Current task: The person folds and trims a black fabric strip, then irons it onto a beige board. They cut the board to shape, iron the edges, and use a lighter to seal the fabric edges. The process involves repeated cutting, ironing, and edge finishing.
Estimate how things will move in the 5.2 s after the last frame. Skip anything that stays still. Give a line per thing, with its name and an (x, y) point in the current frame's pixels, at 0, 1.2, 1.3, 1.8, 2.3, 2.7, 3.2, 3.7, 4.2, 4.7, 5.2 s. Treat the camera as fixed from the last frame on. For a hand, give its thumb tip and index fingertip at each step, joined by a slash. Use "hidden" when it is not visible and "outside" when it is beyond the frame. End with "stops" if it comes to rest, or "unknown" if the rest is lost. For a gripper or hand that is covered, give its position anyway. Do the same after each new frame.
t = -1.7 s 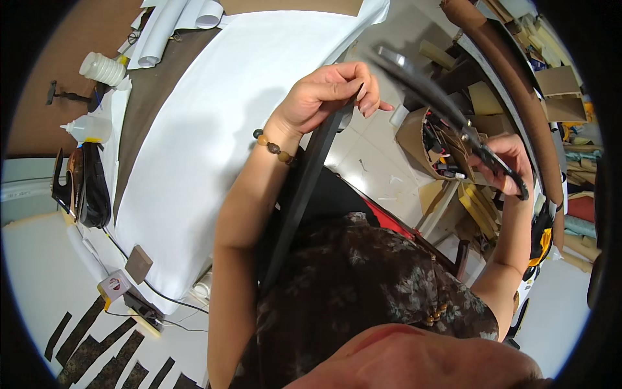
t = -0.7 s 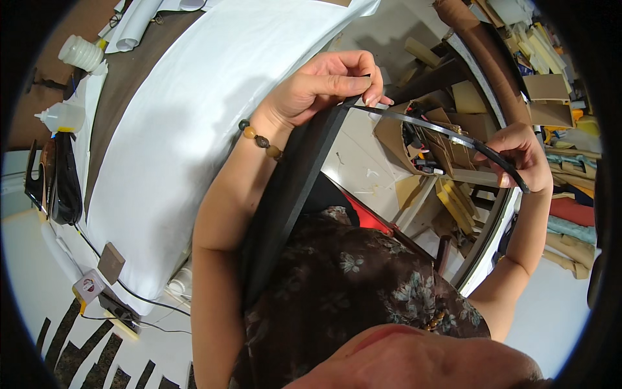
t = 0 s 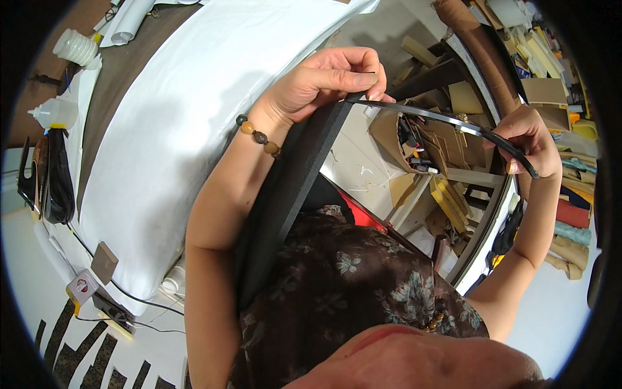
black tailor's scissors: (461, 124) (223, 22) (218, 21) (227, 21) stops
black fabric-covered board: (288, 191) (268, 197) (270, 195) (273, 186) (277, 185) (279, 185) (279, 188) (281, 190) (283, 188) (282, 185) (289, 158)
left hand: (370, 79)/(368, 87) (278, 69)/(304, 73) (281, 71)/(305, 72) (293, 71)/(310, 70) (296, 74)/(315, 70) (295, 74)/(312, 74) (300, 76)/(315, 75) (302, 75)/(319, 76) (307, 75)/(319, 74) (298, 86)/(304, 55) (316, 159)/(306, 55)
right hand: (510, 174)/(491, 143) (255, 32)/(252, 21) (253, 32)/(247, 22) (337, 113)/(335, 107) (321, 106)/(329, 100) (324, 112)/(337, 100) (334, 113)/(339, 102) (336, 115)/(343, 102) (331, 114)/(341, 103) (329, 131)/(316, 70) (316, 132)/(305, 99)

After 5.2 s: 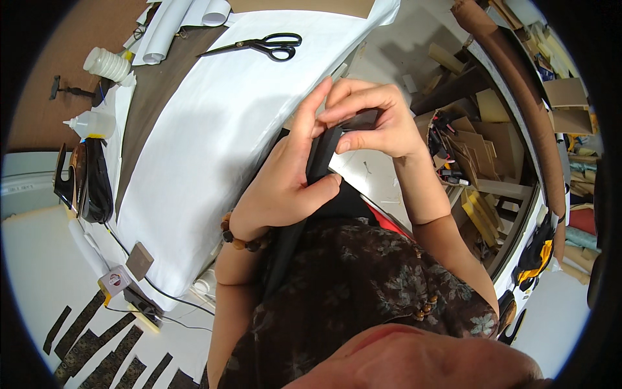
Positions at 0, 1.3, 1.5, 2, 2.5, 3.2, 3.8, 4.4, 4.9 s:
left hand: (337, 176)/(324, 82) (325, 161)/(331, 122) (325, 160)/(329, 122) (323, 160)/(329, 119) (327, 164)/(336, 119) (322, 167)/(338, 122) (329, 176)/(346, 130) (332, 183)/(347, 135) (327, 188)/(346, 139)
right hand: (337, 152)/(326, 123) (339, 131)/(347, 118) (337, 131)/(343, 116) (331, 135)/(344, 114) (334, 148)/(351, 108) (337, 132)/(354, 126) (343, 154)/(361, 128) (346, 156)/(366, 149) (334, 176)/(365, 137)

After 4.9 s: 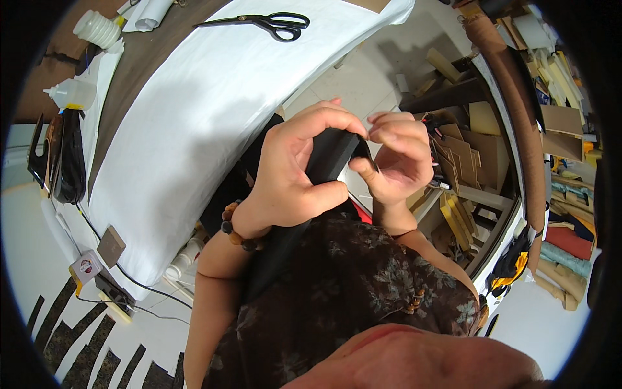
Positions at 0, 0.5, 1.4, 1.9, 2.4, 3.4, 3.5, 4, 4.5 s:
black tailor's scissors: (257, 20) (257, 20) (257, 20) (257, 20) (257, 20) (257, 20) (265, 18) (252, 18) (295, 6)
black fabric-covered board: (323, 170) (281, 180) (273, 229) (224, 229) (219, 220) (329, 155) (333, 157) (341, 164) (342, 158)
left hand: (332, 181)/(361, 131) (297, 187)/(297, 141) (123, 302)/(166, 204) (235, 90)/(227, 173) (221, 89)/(209, 157) (322, 52)/(331, 70) (318, 62)/(336, 70) (347, 111)/(358, 103) (329, 127)/(345, 117)
right hand: (341, 168)/(381, 132) (351, 114)/(340, 108) (336, 154)/(329, 130) (251, 134)/(259, 123) (242, 127)/(238, 119) (313, 24)/(311, 19) (298, 21)/(295, 12) (278, 28)/(275, 15) (325, 36)/(325, 20)

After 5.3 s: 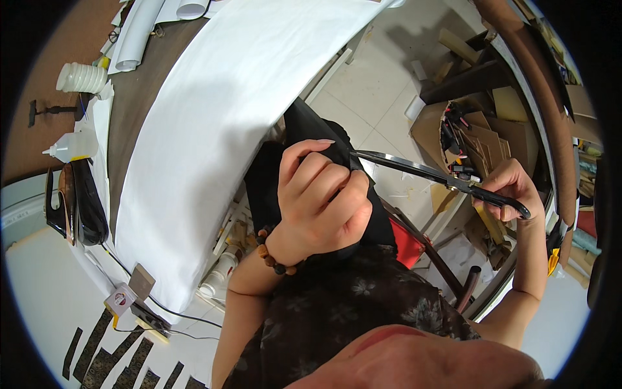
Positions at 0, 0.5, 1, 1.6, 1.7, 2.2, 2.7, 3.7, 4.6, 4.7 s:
black tailor's scissors: (447, 180) (449, 178) (449, 176) (452, 182) (451, 182) (451, 188) (450, 189) (222, 45) stops
black fabric-covered board: (342, 160) (339, 156) (339, 156) (340, 156) (340, 156) (341, 157) (340, 157) (347, 212) stops
right hand: (504, 220)/(480, 199) (508, 215)/(481, 195) (510, 214)/(483, 194) (519, 201)/(487, 198) (521, 199)/(488, 199) (524, 194)/(490, 212) (519, 213)/(487, 212) (255, 49)/(252, 43) (336, 149)/(341, 141) (345, 143)/(347, 136)

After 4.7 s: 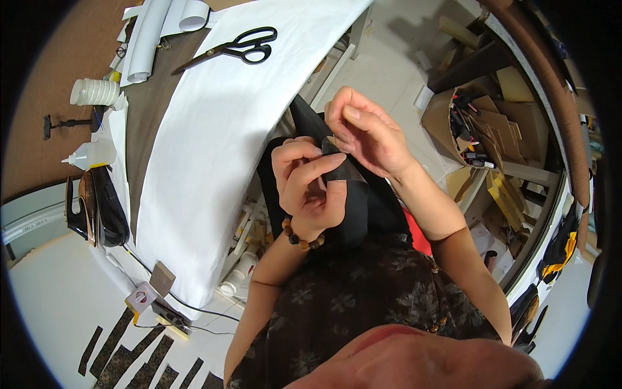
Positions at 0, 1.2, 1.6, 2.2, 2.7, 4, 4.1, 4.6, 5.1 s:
black fabric-covered board: (353, 193) (342, 196) (339, 191) (339, 184) (347, 187) (349, 193) (347, 193) (347, 205) (350, 221)
left hand: (334, 174)/(338, 154) (317, 125)/(339, 126) (323, 123)/(338, 128) (323, 135)/(339, 130) (345, 142)/(342, 129) (334, 120)/(333, 117) (328, 124)/(330, 110) (331, 128)/(324, 107) (355, 180)/(302, 118)
right hand: (341, 126)/(342, 120) (339, 141)/(350, 140) (348, 132)/(356, 135) (347, 129)/(357, 134) (346, 121)/(353, 126) (355, 118)/(347, 112) (353, 124)/(346, 120) (338, 148)/(331, 145) (353, 149)/(341, 154)

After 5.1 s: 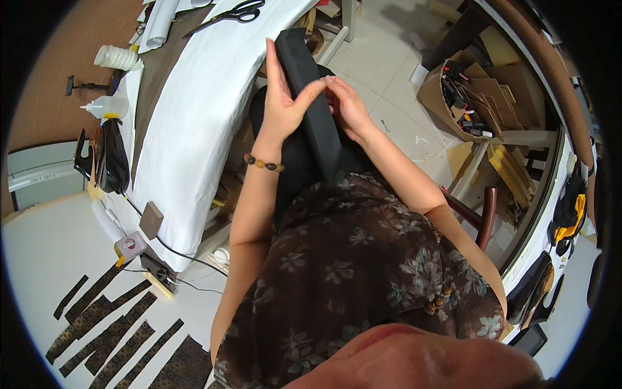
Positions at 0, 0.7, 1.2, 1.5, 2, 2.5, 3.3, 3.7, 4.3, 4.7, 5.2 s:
black fabric-covered board: (314, 112) (299, 96) (303, 103) (303, 103) (303, 103) (305, 114) (312, 125) (320, 130) (300, 94) (297, 93) (295, 82)
black and copper cordless iron: (87, 159) (87, 159) (87, 151) (82, 150) (125, 58) (283, 59) (288, 90) (286, 107) (319, 159) (316, 150) (308, 133)
left hand: (321, 86)/(274, 40) (291, 110)/(288, 94) (80, 159)/(77, 174) (75, 147)/(71, 158) unknown
right hand: (328, 79)/(318, 85) (312, 108)/(300, 100) (390, 57)/(384, 49) (362, 34)/(359, 26) (91, 92)/(56, 55) (262, 53)/(275, 8) (285, 89)/(289, 52) (296, 118)/(299, 76) (332, 185)/(334, 149) (330, 170)/(336, 139) (323, 149)/(327, 124)

